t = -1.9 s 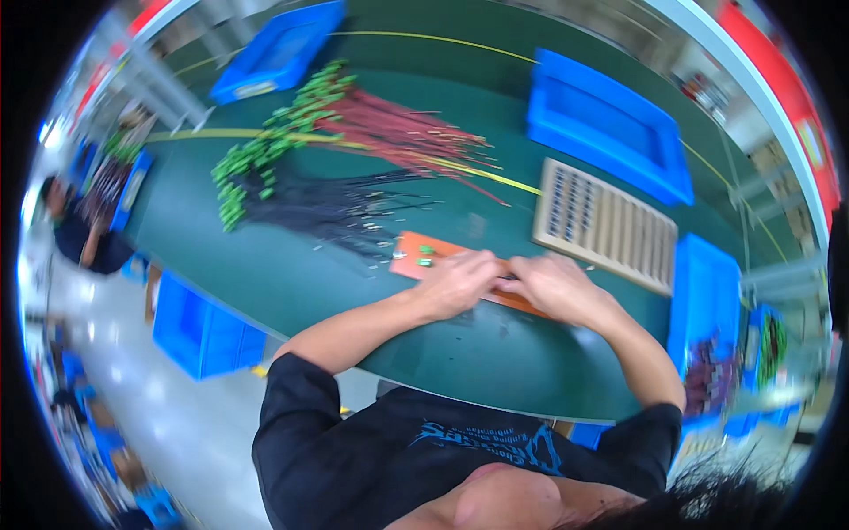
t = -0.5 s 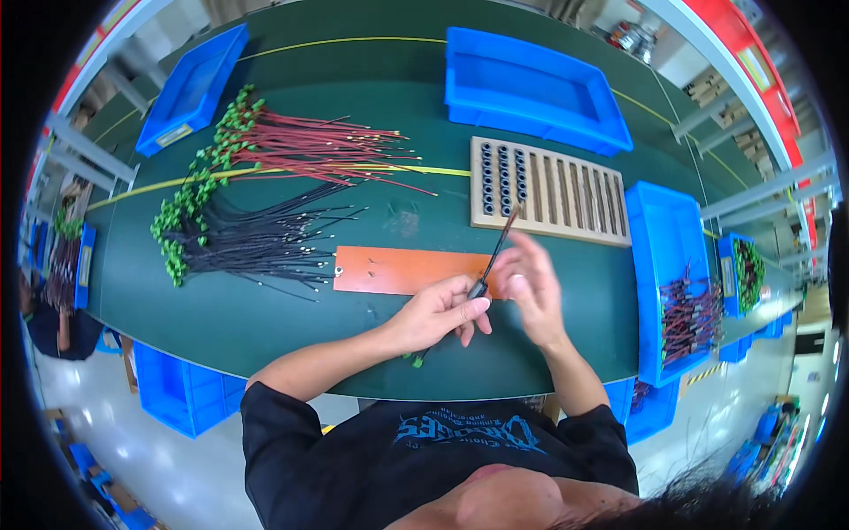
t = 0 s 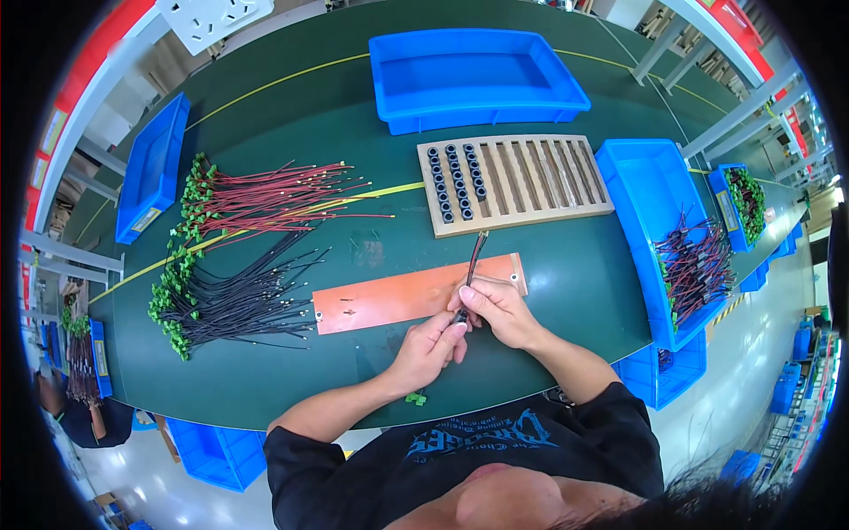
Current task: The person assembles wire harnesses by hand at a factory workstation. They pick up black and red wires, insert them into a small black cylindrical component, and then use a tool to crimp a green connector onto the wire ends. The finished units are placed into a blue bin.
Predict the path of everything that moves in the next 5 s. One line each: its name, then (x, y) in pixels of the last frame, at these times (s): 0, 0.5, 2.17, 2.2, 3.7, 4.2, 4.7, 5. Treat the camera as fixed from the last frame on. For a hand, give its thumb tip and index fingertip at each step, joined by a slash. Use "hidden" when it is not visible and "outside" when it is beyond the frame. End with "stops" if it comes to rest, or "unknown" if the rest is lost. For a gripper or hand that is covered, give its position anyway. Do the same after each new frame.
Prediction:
red and black wire harness with black cylinder and green connectors: (460, 318) (461, 323) (456, 338) (456, 339) (459, 342) (462, 342) (451, 333) (456, 337)
right hand: (466, 291)/(453, 309) (475, 277)/(456, 278) (474, 272)/(462, 273) (476, 272)/(464, 275) (470, 283)/(452, 283) (476, 272)/(464, 275) (485, 259)/(469, 255) (478, 271)/(460, 262)

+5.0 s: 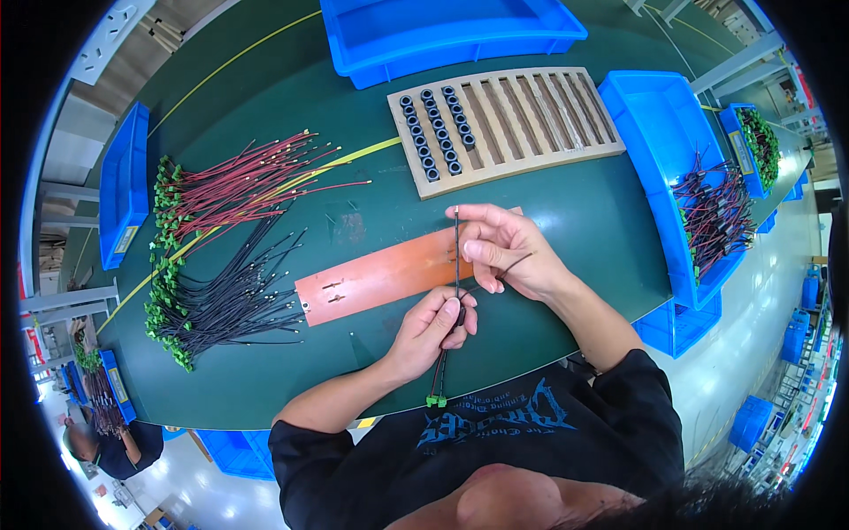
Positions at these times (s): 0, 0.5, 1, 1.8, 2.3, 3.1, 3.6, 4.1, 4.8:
red and black wire harness with black cylinder and green connectors: (456, 314) (442, 301) (460, 321) (452, 312) (453, 317) (446, 314) (439, 311) (454, 326) (455, 327)
left hand: (454, 303)/(473, 304) (443, 293)/(466, 297) (452, 312)/(474, 314) (453, 308)/(466, 319) (456, 309)/(463, 331) (447, 303)/(457, 324) (449, 307)/(456, 323) (457, 324)/(474, 340) (461, 323)/(476, 336)
right hand: (474, 237)/(451, 228) (472, 239)/(461, 260) (553, 171)/(517, 172) (458, 282)/(453, 283) (472, 246)/(451, 262) (474, 240)/(458, 255) (482, 259)/(472, 281) (465, 254)/(447, 242) (461, 262)/(441, 275)

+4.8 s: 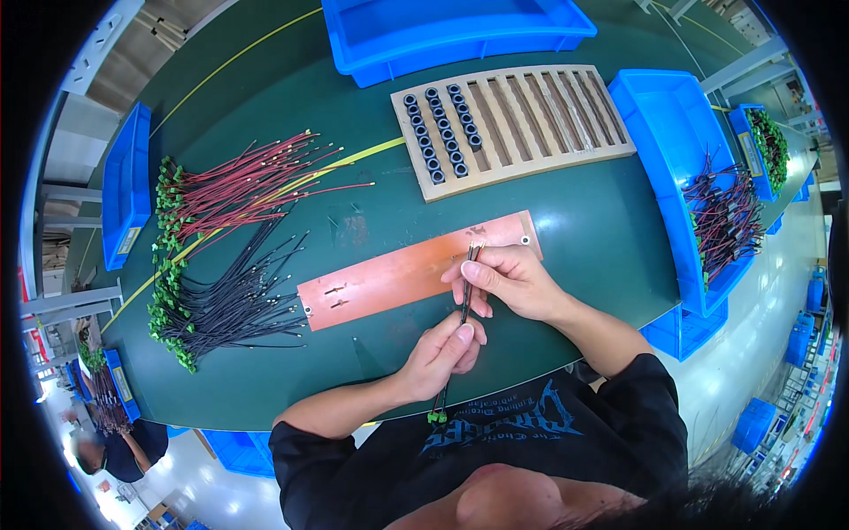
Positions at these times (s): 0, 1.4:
left hand: (467, 329)/(482, 342) (475, 332)/(492, 326)
right hand: (467, 268)/(446, 281) (483, 240)/(463, 259)

